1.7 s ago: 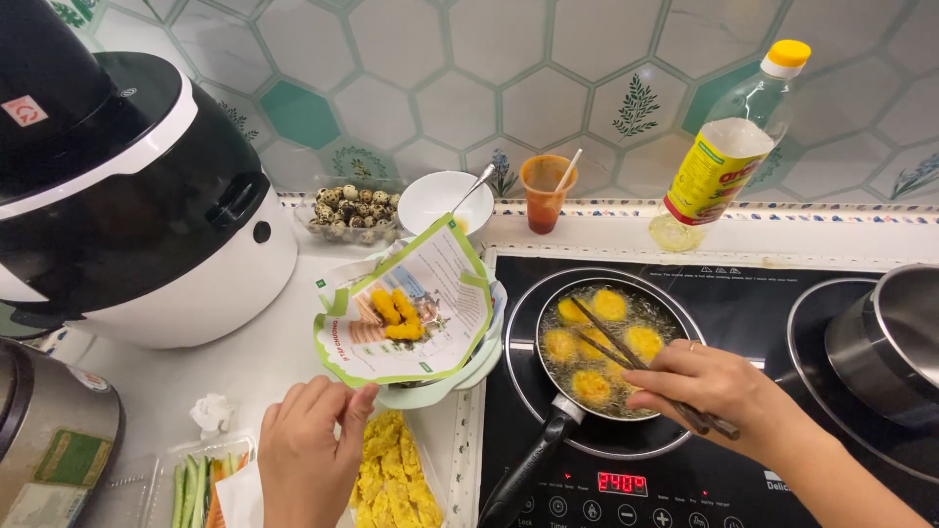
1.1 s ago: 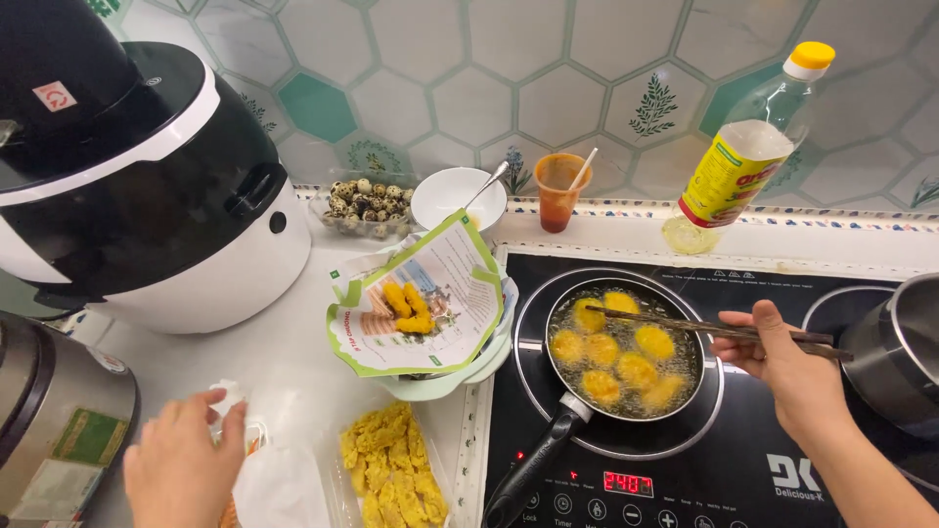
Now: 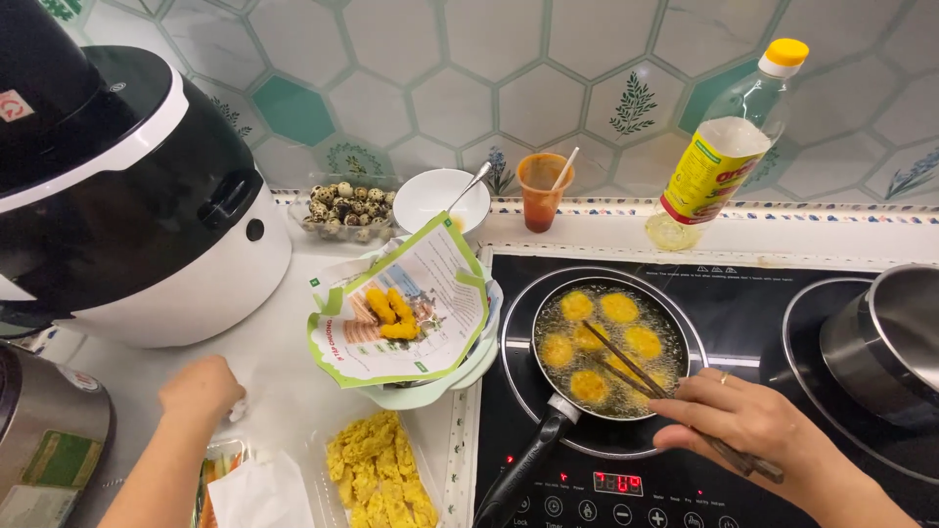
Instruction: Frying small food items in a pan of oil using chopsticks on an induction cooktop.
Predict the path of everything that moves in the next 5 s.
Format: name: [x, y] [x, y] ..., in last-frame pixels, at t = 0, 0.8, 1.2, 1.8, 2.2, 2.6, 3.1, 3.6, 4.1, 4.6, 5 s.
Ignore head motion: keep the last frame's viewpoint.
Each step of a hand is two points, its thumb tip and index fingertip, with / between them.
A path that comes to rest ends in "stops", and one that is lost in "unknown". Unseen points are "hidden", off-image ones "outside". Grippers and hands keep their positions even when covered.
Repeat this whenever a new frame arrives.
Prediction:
dark wooden chopsticks: [678, 403] [769, 349] [766, 348] [571, 276] [687, 378] [636, 404] [681, 346] [678, 344] [738, 344] [533, 379] [729, 345]
round golden fritter: [591, 336] [619, 321] [648, 340] [447, 322] stops
round golden fritter: [556, 351] [556, 351] [556, 351] [556, 351] [556, 351] [556, 351] [551, 335] [557, 332] [607, 327] [439, 356] [433, 356]
left hand: [224, 404]/[228, 406] [243, 383]/[226, 382] [258, 354]/[254, 355] [271, 385]/[274, 379] [294, 403]/[291, 393] [312, 408]/[310, 396] [330, 410]/[327, 398] [344, 416]/[339, 402] [362, 414]/[350, 403] [372, 411]/[357, 400] [371, 416]/[360, 409]
right hand: [659, 446]/[648, 403] [846, 310]/[789, 342] [878, 308]/[816, 342] [586, 256]/[571, 268] [682, 405]/[659, 383] [614, 446]/[608, 405] [749, 309]/[687, 336] [726, 310]/[681, 335] [798, 299]/[745, 334] [533, 391]/[521, 378] [719, 352]/[711, 338]

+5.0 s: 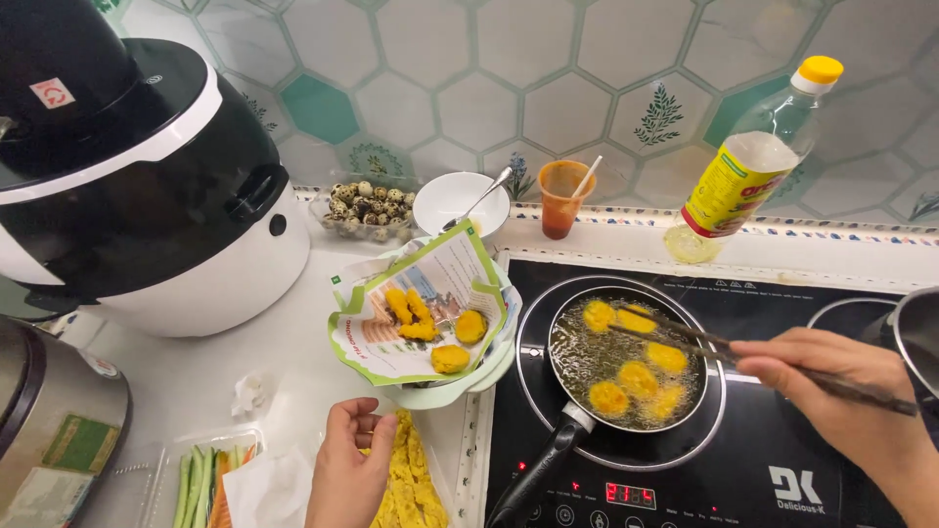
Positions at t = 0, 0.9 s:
dark wooden chopsticks: [756, 361] [734, 347]
right hand: [744, 368]/[737, 353] [782, 316]/[732, 337]

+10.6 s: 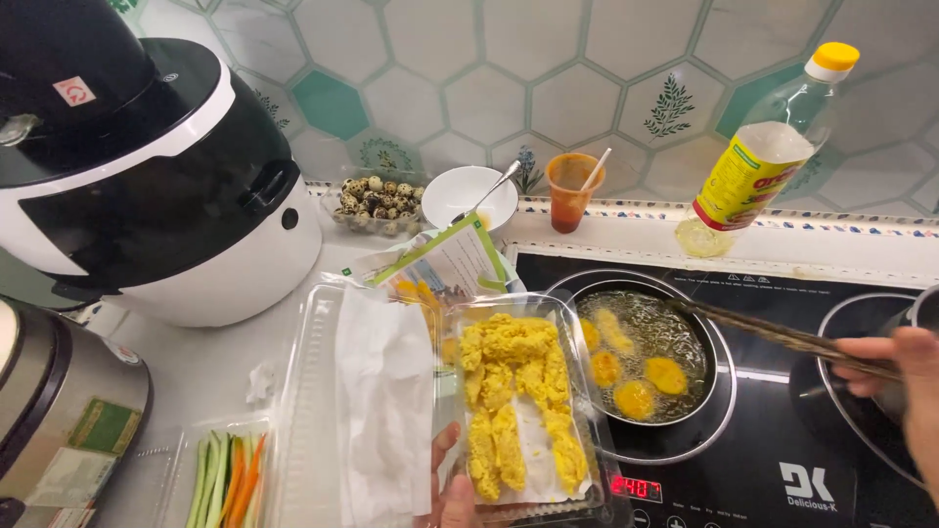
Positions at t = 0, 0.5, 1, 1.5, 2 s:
dark wooden chopsticks: [800, 342] [664, 461] [792, 367] [741, 390] [620, 479]
yellow battered strip: [509, 447] [527, 416] [644, 308] [625, 312] [625, 312]
yellow battered strip: [483, 458] [483, 458] [483, 458] [483, 458] [504, 434]
right hand: [914, 327]/[838, 351] [800, 491]/[747, 480] [843, 334]/[801, 358] [883, 430]/[839, 412] [737, 515]/[698, 503]

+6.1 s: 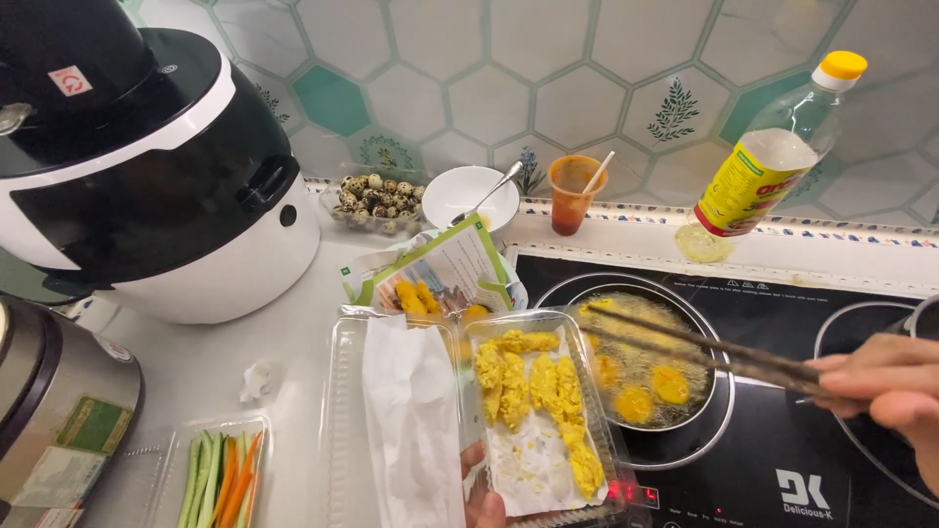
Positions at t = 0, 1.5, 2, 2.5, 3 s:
dark wooden chopsticks: [726, 356] [819, 401] [714, 449] [700, 446] [793, 371]
yellow battered strip: [514, 390] [514, 390] [514, 390] [525, 391] [652, 301]
yellow battered strip: [528, 342] [678, 357] hidden hidden hidden
right hand: [905, 401]/[831, 376] [817, 363]/[798, 386] [837, 512]/[796, 472] [785, 420]/[721, 449] outside/[863, 394]

